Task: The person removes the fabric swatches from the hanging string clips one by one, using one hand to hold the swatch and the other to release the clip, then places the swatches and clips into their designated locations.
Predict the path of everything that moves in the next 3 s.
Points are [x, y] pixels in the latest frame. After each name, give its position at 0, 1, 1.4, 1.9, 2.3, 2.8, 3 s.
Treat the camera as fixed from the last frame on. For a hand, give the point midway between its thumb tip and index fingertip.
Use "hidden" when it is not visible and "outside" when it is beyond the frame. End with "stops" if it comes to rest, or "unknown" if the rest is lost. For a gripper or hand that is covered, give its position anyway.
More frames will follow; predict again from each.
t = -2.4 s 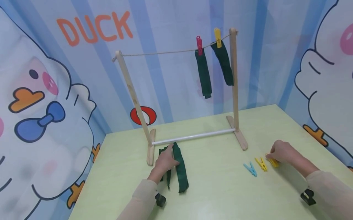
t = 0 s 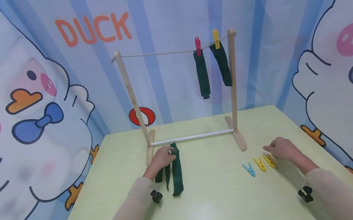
left hand: [175, 149] [180, 132] [186, 121] [189, 107] [191, 98] [193, 92] [194, 91]
right hand: [259, 149] [237, 121] [230, 107] [220, 94] [215, 82] [205, 62] [202, 54]

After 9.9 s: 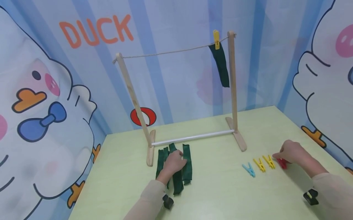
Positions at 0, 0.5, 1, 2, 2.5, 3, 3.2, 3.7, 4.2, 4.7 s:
left hand: [184, 153] [182, 157] [181, 159] [180, 159] [180, 159] [180, 157] [181, 154] [187, 138] [193, 117] [200, 104]
right hand: [269, 155] [268, 156] [268, 156] [268, 157] [268, 155] [268, 151] [263, 147] [255, 132] [245, 113] [236, 93]

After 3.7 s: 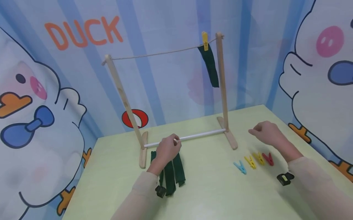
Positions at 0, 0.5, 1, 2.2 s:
left hand: [180, 139] [184, 117] [191, 104] [202, 84]
right hand: [245, 130] [235, 112] [226, 93] [212, 48]

